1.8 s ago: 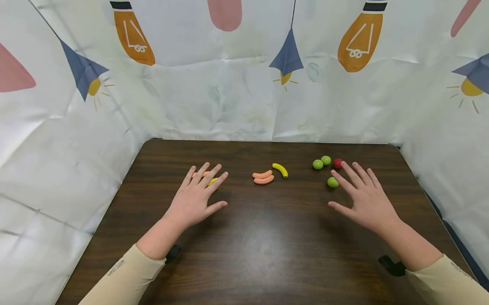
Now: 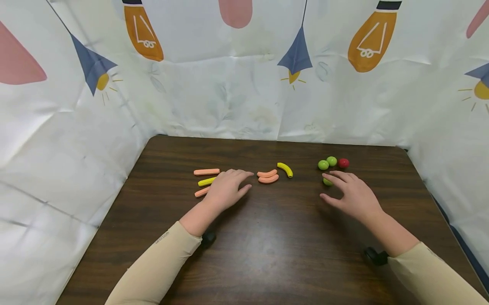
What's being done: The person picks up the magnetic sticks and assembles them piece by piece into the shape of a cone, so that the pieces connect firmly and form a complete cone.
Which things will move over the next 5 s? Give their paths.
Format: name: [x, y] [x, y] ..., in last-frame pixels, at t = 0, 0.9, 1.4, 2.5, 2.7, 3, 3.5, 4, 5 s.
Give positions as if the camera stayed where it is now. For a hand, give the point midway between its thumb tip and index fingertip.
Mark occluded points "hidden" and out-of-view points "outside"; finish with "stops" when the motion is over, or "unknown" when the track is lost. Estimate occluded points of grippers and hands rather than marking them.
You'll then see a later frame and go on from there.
green magnetic ball: [327, 181] [327, 181] [332, 180] [329, 183] [329, 182] [327, 182] [319, 187] [313, 191] [296, 189]
left hand: [245, 182] [264, 178] [267, 178] [266, 182] [267, 180] [264, 183] [263, 187] [261, 188] [265, 190]
right hand: [318, 188] [323, 180] [323, 181] [321, 185] [321, 185] [320, 185] [311, 189] [305, 193] [288, 192]

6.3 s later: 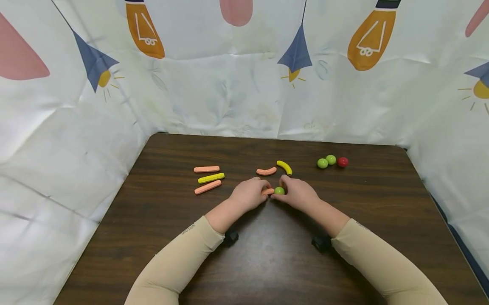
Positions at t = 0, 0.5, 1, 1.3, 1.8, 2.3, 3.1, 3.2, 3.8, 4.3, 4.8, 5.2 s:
yellow curved magnetic stick: [286, 166] [286, 166] [286, 166] [286, 166] [286, 166] [286, 166] [283, 165] [284, 164] [285, 166] [289, 176] [292, 192] [291, 192]
right hand: [270, 195] [267, 195] [267, 196] [266, 196] [273, 187] [280, 170] [276, 164] [274, 165] [278, 167] [281, 178] [284, 195] [282, 195]

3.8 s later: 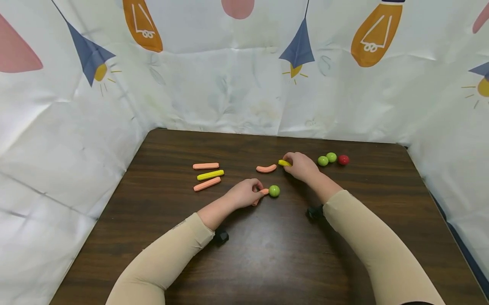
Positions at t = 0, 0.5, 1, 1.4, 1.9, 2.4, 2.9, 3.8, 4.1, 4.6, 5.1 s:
pink curved magnetic stick: [263, 193] [263, 193] [263, 194] [263, 193] [264, 194] [264, 193] [264, 193] [258, 202] [258, 202] [260, 206] [261, 209]
yellow curved magnetic stick: [285, 164] [289, 174] [292, 190] [291, 190] [290, 191] [291, 191] stops
left hand: [258, 194] [258, 193] [260, 194] [260, 195] [260, 195] [260, 194] [260, 195] [268, 186] [280, 188] [287, 192] [287, 194]
right hand: [278, 165] [281, 175] [284, 193] [282, 193] [280, 193] [283, 190] [298, 177] [318, 165] stops

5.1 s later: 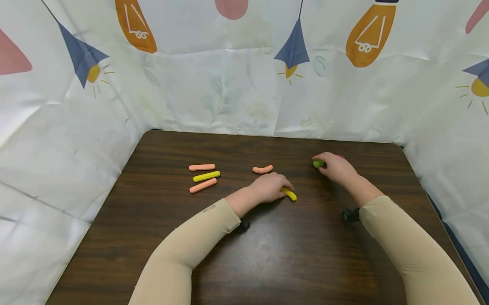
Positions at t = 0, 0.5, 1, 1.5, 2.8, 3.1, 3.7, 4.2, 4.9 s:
pink curved magnetic stick: [258, 210] [259, 214] [264, 221] [265, 224] [268, 226] stops
green magnetic ball: [270, 198] [269, 201] [266, 203] [263, 205] stops
yellow curved magnetic stick: [290, 193] [282, 189] [273, 188] [268, 188] stops
green magnetic ball: [318, 164] [313, 171] [300, 182] [285, 186] [280, 186] stops
left hand: [283, 195] [278, 191] [269, 188] [264, 188] stops
right hand: [311, 164] [305, 171] [290, 184] [275, 188] [275, 183] [276, 181] [273, 171] [263, 166] [256, 171]

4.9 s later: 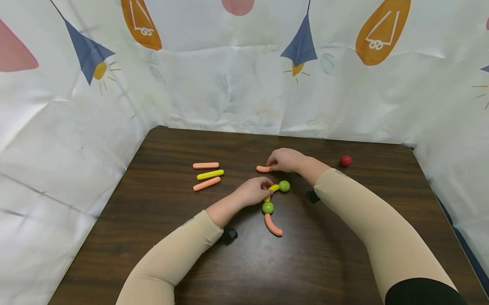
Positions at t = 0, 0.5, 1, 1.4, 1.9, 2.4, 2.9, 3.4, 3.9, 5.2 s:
pink curved magnetic stick: [265, 169] [267, 168] [268, 168] [269, 163] [276, 156] [291, 164] [298, 176] [297, 181] [299, 183] [302, 187]
right hand: [261, 171] [263, 170] [264, 168] [265, 165] [272, 157] [286, 166] [294, 178] [295, 184] [294, 186] [289, 179]

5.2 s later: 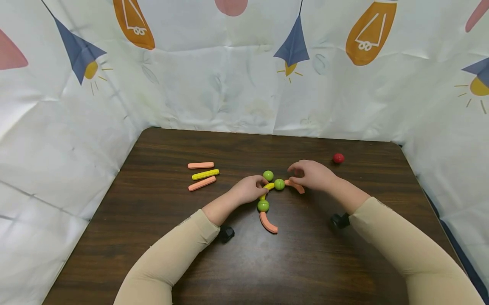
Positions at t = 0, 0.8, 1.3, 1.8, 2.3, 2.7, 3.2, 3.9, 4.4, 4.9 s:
pink curved magnetic stick: [266, 225] [266, 225] [266, 225] [267, 223] [267, 223] [267, 224] [268, 224] [295, 226] stops
green magnetic ball: [263, 206] [263, 206] [263, 206] [264, 204] [264, 205] [264, 205] [263, 206] [278, 218] stops
yellow curved magnetic stick: [267, 188] [267, 188] [267, 188] [269, 188] [271, 186] [264, 197] [260, 197] [265, 209] stops
green magnetic ball: [279, 184] [279, 184] [279, 184] [279, 184] [282, 184] [281, 183] [276, 182] [266, 190] [266, 193] [265, 194]
pink curved magnetic stick: [296, 185] [296, 185] [296, 185] [296, 185] [298, 185] [297, 184] [292, 181] [274, 178] stops
green magnetic ball: [268, 175] [268, 175] [268, 174] [273, 173] [283, 168] [295, 167] [306, 172] [310, 181] [308, 182] [302, 181]
left hand: [262, 189] [262, 189] [262, 189] [264, 188] [273, 183] [280, 182] [276, 183] [264, 187] [262, 182] [266, 179]
right hand: [283, 177] [263, 174] [258, 176] [261, 173] [270, 169] [283, 168] [297, 174] [299, 183] [297, 184] [290, 183]

